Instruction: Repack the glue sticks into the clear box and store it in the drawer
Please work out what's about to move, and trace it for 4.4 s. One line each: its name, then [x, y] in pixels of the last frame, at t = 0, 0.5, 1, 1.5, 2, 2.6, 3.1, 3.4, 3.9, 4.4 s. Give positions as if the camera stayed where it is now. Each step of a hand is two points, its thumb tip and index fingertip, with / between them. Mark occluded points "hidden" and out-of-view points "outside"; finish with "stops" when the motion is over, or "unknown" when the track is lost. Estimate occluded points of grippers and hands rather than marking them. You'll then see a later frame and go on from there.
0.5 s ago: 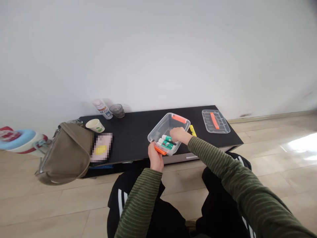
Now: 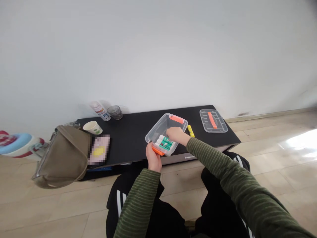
clear plastic box with orange latches: [166, 134] [166, 134] [166, 134] [167, 134] [166, 134] [171, 132] [171, 128] [176, 127] [178, 129] [178, 129]
green glue stick with white cap: [167, 140] [167, 139] [167, 139] [167, 140] [167, 138] [168, 136] [171, 130] [173, 130] hidden hidden
yellow glue stick: [191, 131] [191, 131] [190, 122] [168, 135] [171, 135] [177, 130] [179, 127] [178, 128] [182, 127] [186, 125]
clear lid with orange handle: [213, 121] [213, 121] [213, 121] [213, 121] [213, 121] [212, 120] [211, 112] [204, 111] [180, 123] [178, 123]
left hand: [152, 142]/[153, 143] [152, 142]/[154, 143] [152, 142]/[154, 143] [152, 141]/[154, 142] [153, 140]/[155, 141] [154, 134]/[156, 136] [154, 124]/[154, 127] [157, 123]/[158, 126] [159, 122]/[160, 126] [163, 121]/[161, 124]
right hand: [170, 136]/[168, 136] [189, 127]/[191, 124] [189, 125]/[191, 126] [171, 136]/[171, 134] [177, 122]/[174, 122] [214, 133]/[210, 132] [221, 115]/[223, 111] [225, 107]/[229, 106] [195, 114]/[196, 112] [192, 116]/[191, 114]

